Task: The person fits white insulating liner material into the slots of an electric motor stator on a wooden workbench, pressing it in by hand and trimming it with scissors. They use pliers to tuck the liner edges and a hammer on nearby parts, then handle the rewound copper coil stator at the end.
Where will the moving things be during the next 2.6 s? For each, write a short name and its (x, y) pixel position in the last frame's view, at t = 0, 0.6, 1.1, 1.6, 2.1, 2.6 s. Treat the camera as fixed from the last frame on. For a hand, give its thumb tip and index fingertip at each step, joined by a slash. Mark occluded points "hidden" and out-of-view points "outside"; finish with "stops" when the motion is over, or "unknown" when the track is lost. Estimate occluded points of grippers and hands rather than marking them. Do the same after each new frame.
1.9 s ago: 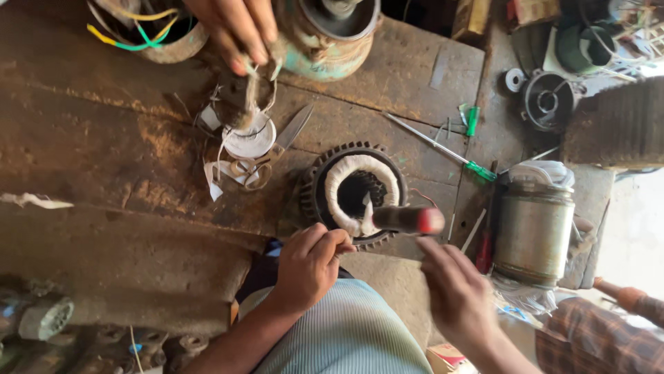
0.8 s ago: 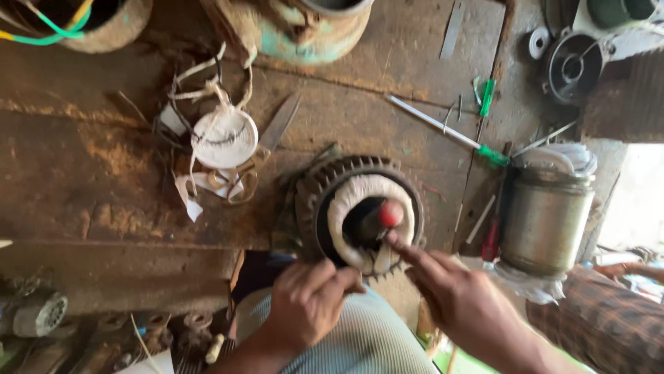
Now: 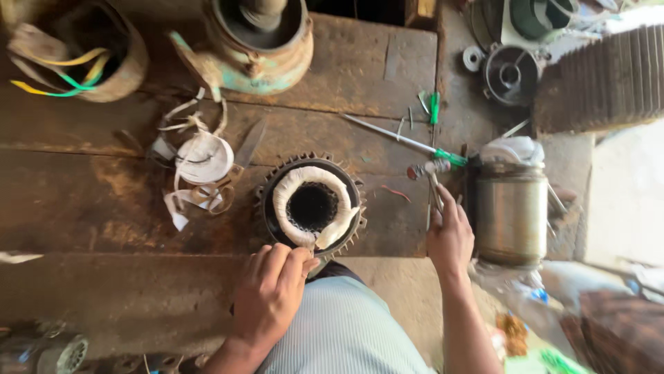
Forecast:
small metal hammer: (434, 189) (414, 186) (412, 195) stops
left hand: (318, 261)/(310, 261) (320, 254)/(312, 265) (301, 241)/(292, 246) (331, 255)/(325, 244) (308, 253)/(309, 246) (310, 251)/(304, 241)
right hand: (437, 210)/(441, 184) (419, 217)/(423, 180) (515, 226)/(514, 217) (521, 220)/(525, 215) (332, 248)/(328, 228) (322, 232)/(326, 214)

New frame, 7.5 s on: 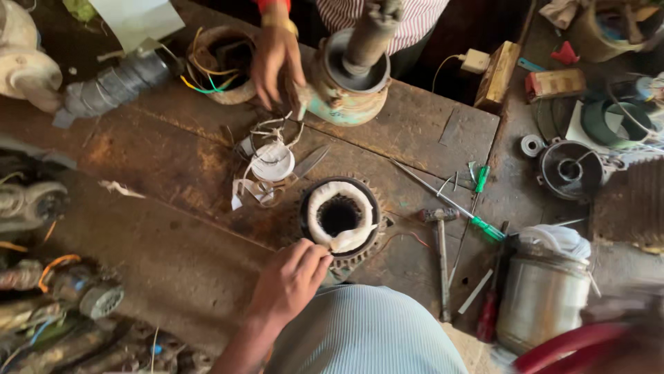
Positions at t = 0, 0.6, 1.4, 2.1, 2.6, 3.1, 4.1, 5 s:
red-handled pliers: (576, 338) (355, 309) (320, 314) (326, 313) (326, 310) (322, 310) (311, 303) (318, 307)
left hand: (329, 258)/(322, 257) (307, 259)/(310, 249) (303, 260)/(310, 251) (300, 260)/(301, 252) (304, 254)/(311, 233) (308, 256)/(315, 238) (318, 254)/(316, 235) (319, 252)/(326, 233)
right hand: (598, 324)/(598, 293) (348, 344)/(352, 334) (319, 340)/(317, 328) (321, 334)/(316, 335) (311, 328)/(322, 326) (306, 324)/(321, 318) (294, 326)/(311, 316) (301, 329)/(316, 313)

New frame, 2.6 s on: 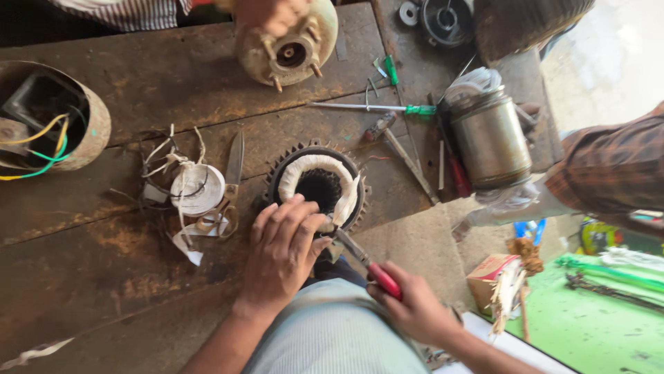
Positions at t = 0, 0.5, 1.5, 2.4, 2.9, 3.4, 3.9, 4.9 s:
red-handled pliers: (368, 265) (363, 267) (355, 270) (360, 268) (397, 255) (408, 183) (410, 184) (414, 190)
white cloth tape strip: (345, 204) (345, 204) (345, 204) (345, 204) (338, 218) (354, 241) (349, 231) (342, 254)
left hand: (327, 238)/(321, 216) (329, 237)/(325, 218) (327, 228)/(311, 214) (336, 226)/(327, 205) (345, 221)/(342, 211) (360, 252)/(358, 233) (345, 217)/(343, 217) (339, 218)/(335, 216)
right hand: (370, 288)/(373, 278) (361, 289)/(366, 274) (361, 299)/(363, 279) (363, 295)/(362, 274) (408, 270)/(403, 242) (407, 200)/(414, 173) (409, 200)/(416, 172) (364, 278)/(353, 258)

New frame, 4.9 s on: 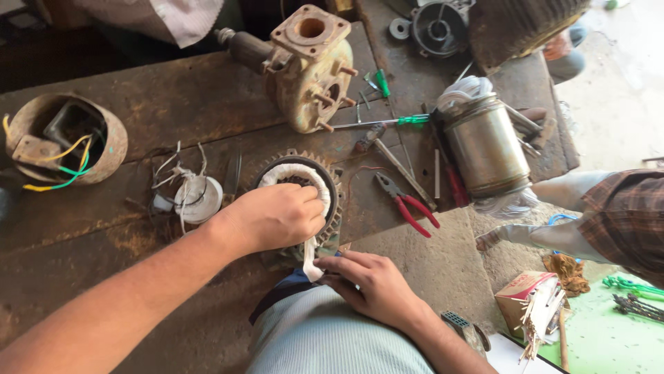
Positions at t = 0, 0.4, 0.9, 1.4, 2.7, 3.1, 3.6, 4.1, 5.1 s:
white cloth tape strip: (310, 260) (320, 238) (315, 214) (259, 192) (258, 175) (309, 216) (273, 190) (283, 196) (281, 195)
left hand: (306, 225)/(303, 223) (304, 208)/(302, 206) (305, 203)/(314, 197) (236, 164)/(227, 157) (311, 212)/(317, 209) (306, 201)/(303, 192) (309, 213)/(301, 214) (300, 217)/(296, 214) (308, 231)/(302, 217)
right hand: (328, 283)/(316, 263) (324, 284)/(314, 264) (333, 269)/(330, 256) (327, 233)/(328, 218) (344, 223)/(341, 209) (326, 220)/(322, 206) (325, 221)/(320, 207) (318, 223)/(308, 212) (322, 224)/(309, 214)

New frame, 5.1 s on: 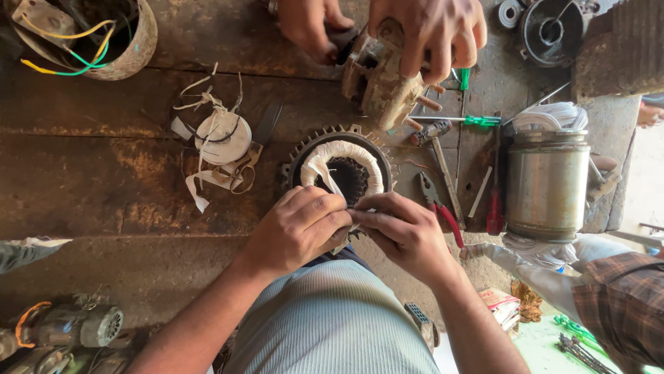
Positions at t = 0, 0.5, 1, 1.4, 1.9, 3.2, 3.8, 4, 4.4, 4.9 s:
white cloth tape strip: (329, 182) (330, 183) (325, 175) (325, 174) (330, 187) (348, 204) (356, 209) (348, 193) (352, 174) (356, 249)
left hand: (347, 233)/(348, 218) (346, 231)/(345, 218) (348, 225)/(350, 213) (341, 217)/(342, 208) (332, 237)/(346, 228) (350, 229)/(336, 218) (344, 247)/(338, 237) (340, 251)/(344, 243) (336, 248)/(343, 243) (341, 247)/(343, 243)
right hand: (363, 229)/(355, 215) (364, 228)/(354, 214) (364, 226)/(366, 217) (361, 221)/(355, 207) (377, 239)/(358, 230) (354, 193)/(338, 181) (365, 209)/(348, 199) (362, 189)/(343, 180) (351, 151)/(347, 154) (365, 247)/(358, 244)

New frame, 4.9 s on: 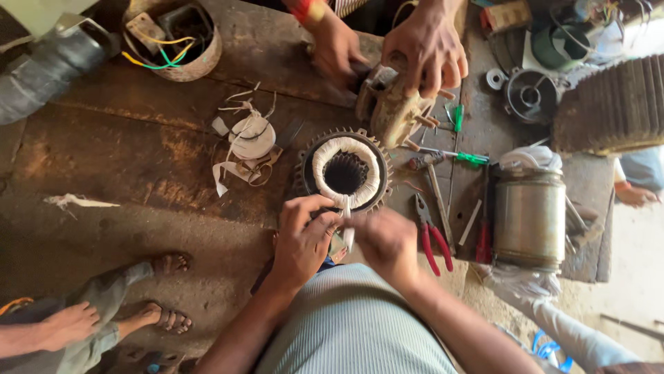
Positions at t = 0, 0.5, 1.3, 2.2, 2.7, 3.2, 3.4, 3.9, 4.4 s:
white cloth tape strip: (348, 226) (354, 227) (337, 219) (340, 210) (343, 205) (338, 203) (338, 201) (336, 201) (338, 193)
left hand: (336, 224)/(337, 217) (344, 223)/(342, 217) (329, 224)/(328, 211) (338, 220)/(337, 215) (327, 212)/(330, 200) (326, 214)/(326, 206) (326, 216)/(326, 207) (335, 219)/(335, 211) (329, 210)/(334, 198)
right hand: (356, 228)/(350, 220) (358, 237)/(359, 229) (352, 227)/(352, 218) (359, 228)/(354, 213) (351, 215)/(350, 206) (341, 226)/(337, 207) (348, 225)/(336, 211) (345, 212)/(341, 203) (343, 210)/(339, 195)

